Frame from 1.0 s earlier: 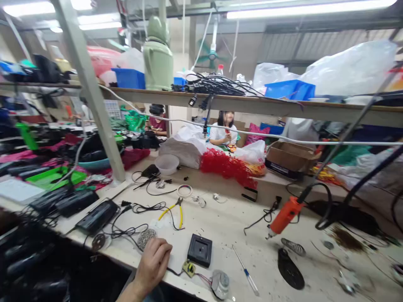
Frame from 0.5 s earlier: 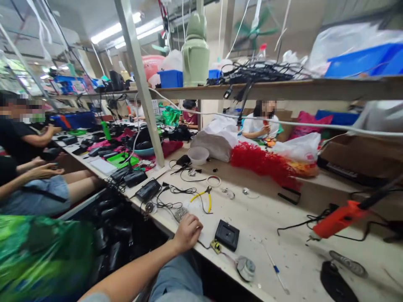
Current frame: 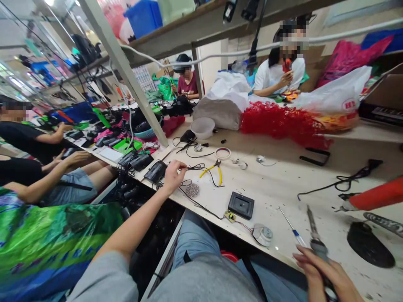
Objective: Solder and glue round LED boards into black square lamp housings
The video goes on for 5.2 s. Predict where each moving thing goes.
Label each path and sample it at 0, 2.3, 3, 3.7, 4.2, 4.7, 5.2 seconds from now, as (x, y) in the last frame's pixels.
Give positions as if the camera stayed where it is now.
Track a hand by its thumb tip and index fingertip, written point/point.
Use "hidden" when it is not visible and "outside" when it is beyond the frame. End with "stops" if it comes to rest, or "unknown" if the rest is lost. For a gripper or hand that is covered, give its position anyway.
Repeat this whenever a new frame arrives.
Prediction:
soldering iron: (320, 252) (303, 254) (272, 228) (269, 213) (261, 202) (254, 207) (257, 205)
round LED module with black disc: (263, 235) (263, 235) (259, 231) (251, 216) (242, 205) (242, 205) (243, 200)
right hand: (299, 258)/(300, 252) (289, 237)/(286, 234) (254, 233)/(261, 218) (253, 213)/(258, 203) (246, 199)/(251, 192) (242, 213)/(245, 198) (245, 208)/(247, 196)

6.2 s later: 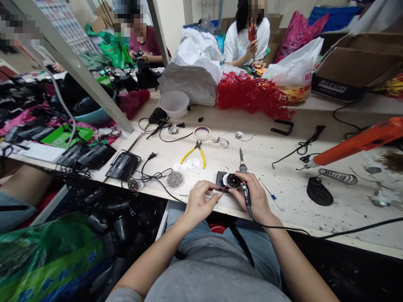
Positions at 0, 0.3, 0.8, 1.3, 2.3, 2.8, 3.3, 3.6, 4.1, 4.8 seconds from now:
soldering iron: (244, 180) (248, 181) (248, 182) (284, 219) (271, 225) (270, 224) (268, 223) (275, 229) (282, 234) (278, 234)
small green and yellow circuit board: (215, 192) (220, 193) (216, 192) (217, 195) (220, 201) stops
left hand: (219, 193)/(218, 191) (227, 191)/(226, 187) (227, 190)/(222, 185) (230, 191)/(224, 186) (233, 187)/(223, 181) (231, 187)/(223, 181) (232, 188)/(223, 182) (232, 188)/(224, 183) (232, 190)/(225, 186) (233, 188)/(225, 186)
right hand: (231, 186)/(234, 174) (233, 186)/(239, 173) (233, 186)/(238, 175) (272, 215)/(264, 205) (257, 210)/(248, 203) (256, 209)/(247, 203) (254, 209)/(245, 203) (259, 214)/(250, 207) (267, 220)/(257, 213) (263, 220)/(253, 214)

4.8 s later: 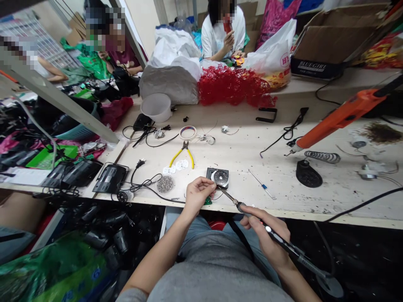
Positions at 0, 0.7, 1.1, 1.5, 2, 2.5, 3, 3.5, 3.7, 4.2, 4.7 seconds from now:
soldering iron: (264, 226) (264, 222) (263, 221) (259, 218) (258, 218) (265, 223) (276, 229) (285, 232) (285, 231) (259, 210) (237, 199)
left hand: (220, 185)/(213, 184) (219, 186)/(213, 183) (219, 186)/(213, 183) (219, 186)/(213, 183) (219, 185)/(213, 183) (220, 185)/(213, 183) (221, 186)/(213, 183) (227, 197)/(223, 192) (224, 197)/(224, 192) (220, 196)/(220, 197) (220, 196)/(220, 197)
right hand: (249, 214)/(240, 208) (248, 209)/(239, 204) (247, 207)/(239, 202) (245, 205)/(236, 200) (243, 205)/(236, 201) (249, 210)/(240, 206) (259, 215)/(248, 208) (268, 218)/(256, 210) (269, 219)/(256, 209) (245, 202)/(245, 194) (229, 196)/(226, 189)

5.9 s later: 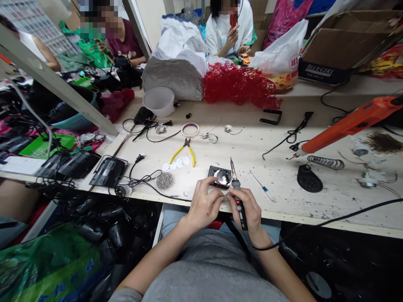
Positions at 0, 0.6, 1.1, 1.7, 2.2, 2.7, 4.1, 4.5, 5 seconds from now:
soldering iron: (239, 200) (237, 198) (259, 222) (263, 230) (264, 229) (266, 228) (263, 219) (272, 226) (270, 224)
left hand: (219, 195)/(223, 195) (219, 194)/(221, 194) (212, 185)/(215, 188) (213, 186)/(214, 189) (214, 186)/(216, 189) stops
right hand: (231, 196)/(228, 190) (229, 193)/(226, 187) (250, 219)/(244, 200) (250, 218)/(241, 207) (251, 217)/(241, 207) (251, 216)/(242, 206) (247, 204)/(238, 199) (253, 213)/(244, 204) (254, 211)/(244, 204)

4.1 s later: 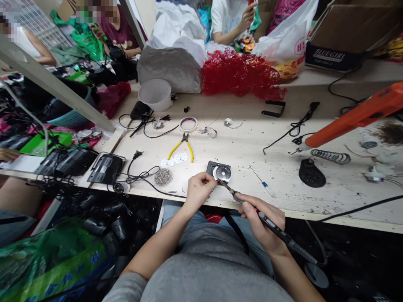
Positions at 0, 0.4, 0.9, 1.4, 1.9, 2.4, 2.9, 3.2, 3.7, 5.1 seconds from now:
soldering iron: (261, 216) (269, 223) (269, 221) (261, 215) (260, 214) (274, 228) (375, 241) outside (363, 175) (363, 175)
round LED module with black disc: (222, 173) (222, 173) (222, 173) (222, 173) (222, 173) (222, 173) (222, 173) (222, 173) (222, 173) (230, 166)
small green and yellow circuit board: hidden hidden hidden hidden hidden hidden (207, 195) (207, 196) (207, 195) (202, 183)
left hand: (214, 183)/(215, 185) (214, 183)/(215, 185) (213, 183)/(215, 185) (215, 182)/(215, 186) (214, 182)/(215, 185) (214, 183)/(214, 185) (214, 182)/(213, 184) (215, 181)/(214, 184) (215, 180)/(213, 183) (197, 192)/(196, 183)
right hand: (244, 201)/(236, 196) (251, 210)/(242, 201) (251, 208)/(242, 200) (245, 202)/(236, 197) (245, 201)/(236, 197) (255, 212)/(245, 205) (365, 215)/(357, 203) outside/(398, 179) (302, 174)/(311, 177) (228, 171)/(234, 159)

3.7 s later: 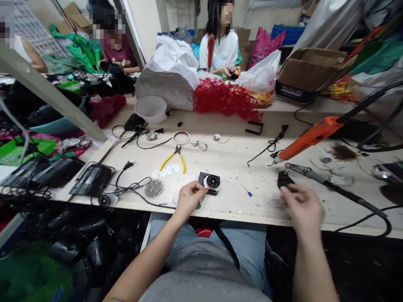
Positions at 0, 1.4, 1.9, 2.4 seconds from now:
round LED module with black disc: (212, 181) (219, 176) stops
small green and yellow circuit board: (198, 205) (194, 193) stops
left hand: (206, 189)/(204, 192) (189, 202)/(187, 193) (160, 199)/(163, 203) (162, 200)/(161, 205)
right hand: (280, 183)/(287, 186) (218, 181)/(223, 170) stops

